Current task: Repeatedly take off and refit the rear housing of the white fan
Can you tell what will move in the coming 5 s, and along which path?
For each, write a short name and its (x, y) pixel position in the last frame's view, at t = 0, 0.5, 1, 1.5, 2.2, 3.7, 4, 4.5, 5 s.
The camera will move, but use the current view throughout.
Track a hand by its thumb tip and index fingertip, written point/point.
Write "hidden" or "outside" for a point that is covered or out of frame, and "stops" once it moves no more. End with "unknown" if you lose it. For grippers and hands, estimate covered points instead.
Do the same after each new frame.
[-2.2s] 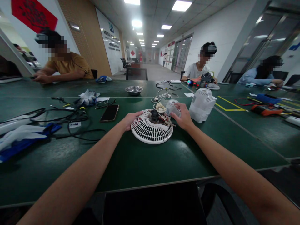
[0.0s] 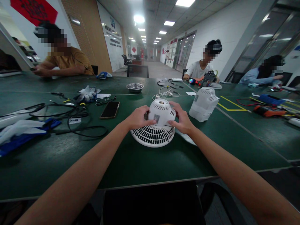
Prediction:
white fan grille with motor: (152, 133) (152, 132) (152, 132) (155, 130) (154, 131) (154, 124) (158, 110) (158, 113) (158, 114)
white vented rear housing: (162, 112) (161, 112) (161, 112) (162, 112) (161, 113) (164, 109) (174, 100) (174, 110) (180, 111)
left hand: (156, 122)/(154, 114) (156, 123)/(154, 115) (156, 122)/(155, 113) (156, 121)/(156, 101) (159, 128)/(157, 99) (141, 104)/(142, 111) (138, 99)/(142, 102) (148, 107)/(146, 108) (147, 108)/(145, 110)
right hand: (167, 121)/(167, 104) (167, 121)/(167, 101) (164, 123)/(166, 100) (165, 121)/(169, 99) (166, 127)/(166, 102) (165, 123)/(171, 99) (174, 110)/(172, 105) (172, 110)/(167, 114) unknown

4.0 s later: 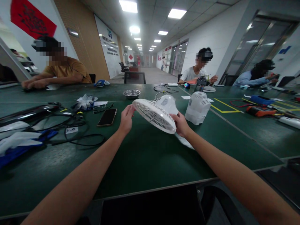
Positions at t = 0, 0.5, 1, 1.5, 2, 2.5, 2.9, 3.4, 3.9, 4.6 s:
white vented rear housing: (167, 106) (167, 115) (173, 116) (178, 116) (178, 116) (178, 116) (178, 116) hidden hidden hidden
stack of white fan housings: (198, 108) (198, 108) (198, 108) (198, 108) (195, 106) (194, 93) (181, 101) (196, 104) stops
left hand: (133, 106)/(138, 108) (143, 113)/(142, 114) (143, 114)/(141, 116) stops
right hand: (168, 115)/(167, 110) (166, 115)/(162, 119) unknown

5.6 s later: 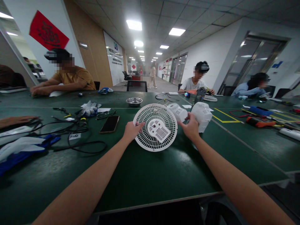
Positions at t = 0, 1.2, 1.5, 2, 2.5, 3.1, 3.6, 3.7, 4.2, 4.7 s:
white fan grille with motor: (155, 128) (157, 122) (154, 136) (152, 138) (152, 138) (153, 138) (152, 138) (152, 138) (153, 138) (153, 142)
white vented rear housing: (178, 113) (174, 122) (171, 123) (173, 121) (172, 119) (172, 118) (172, 118) (171, 118) (168, 114) (159, 123)
left hand: (144, 123)/(143, 124) (138, 116)/(141, 122) (138, 118)/(142, 125) (143, 123)/(143, 126) (143, 123)/(143, 126) (143, 123)/(143, 126) (143, 123)/(142, 126) (143, 123)/(143, 126) (143, 120)/(144, 119) (154, 128)/(152, 121)
right hand: (179, 120)/(186, 113) (170, 121)/(171, 115) (164, 135)/(171, 115) (174, 125)/(177, 114) (175, 120)/(177, 119) (179, 118)/(174, 121) (179, 117)/(174, 121) (179, 118)/(174, 121) (174, 119)/(175, 116) (164, 134)/(167, 117)

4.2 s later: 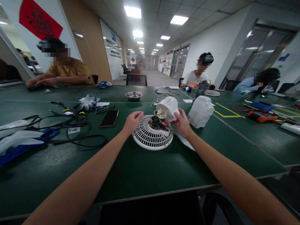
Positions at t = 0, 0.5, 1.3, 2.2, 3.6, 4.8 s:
white fan grille with motor: (153, 132) (153, 136) (152, 140) (152, 141) (156, 138) (156, 135)
white vented rear housing: (168, 108) (159, 117) (160, 122) (159, 121) (159, 122) (160, 119)
left hand: (143, 114)/(144, 113) (154, 122)/(153, 115) (155, 131)/(153, 124) (154, 131)/(153, 122) (158, 135)/(155, 110) (156, 127)/(153, 108)
right hand: (175, 113)/(176, 109) (165, 128)/(168, 110) (164, 129)/(164, 113) (163, 131)/(163, 112) (166, 134)/(163, 112) (163, 129)/(166, 108)

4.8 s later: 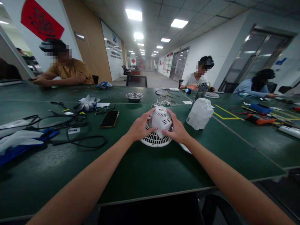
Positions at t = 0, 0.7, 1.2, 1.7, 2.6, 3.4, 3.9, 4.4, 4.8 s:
white fan grille with motor: (156, 136) (155, 123) stops
white vented rear housing: (161, 120) (168, 111) (169, 120) (176, 112) (182, 119) stops
stack of white fan housings: (200, 114) (200, 114) (200, 114) (200, 114) (201, 114) (197, 110) (197, 110) (197, 109) (196, 102)
left hand: (157, 129)/(154, 109) (133, 109)/(140, 111) (144, 114)/(143, 116) (146, 117)/(144, 119) stops
right hand: (163, 130)/(167, 109) (169, 121)/(173, 111) (170, 119)/(163, 123) (175, 118)/(179, 109) (199, 113)/(212, 109) (190, 118)/(203, 113) (190, 118)/(202, 114) (190, 118)/(201, 116) (189, 110)/(200, 108)

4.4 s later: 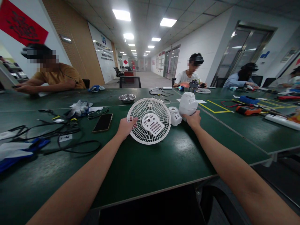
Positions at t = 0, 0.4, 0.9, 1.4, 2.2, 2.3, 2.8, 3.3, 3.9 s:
white vented rear housing: hidden hidden hidden (194, 97) (197, 95) (195, 92) (168, 113) stops
stack of white fan housings: (188, 106) (186, 98) (182, 103) (191, 106) (191, 108) (191, 110) (191, 110) (191, 110) (193, 108)
right hand: (183, 115)/(193, 112) (180, 107)/(191, 104) (179, 110)/(189, 106) (189, 109)/(200, 105) (193, 104)/(206, 98) (191, 105)/(205, 96) (169, 118)/(175, 112) (174, 114)/(181, 110) (198, 110)/(205, 103)

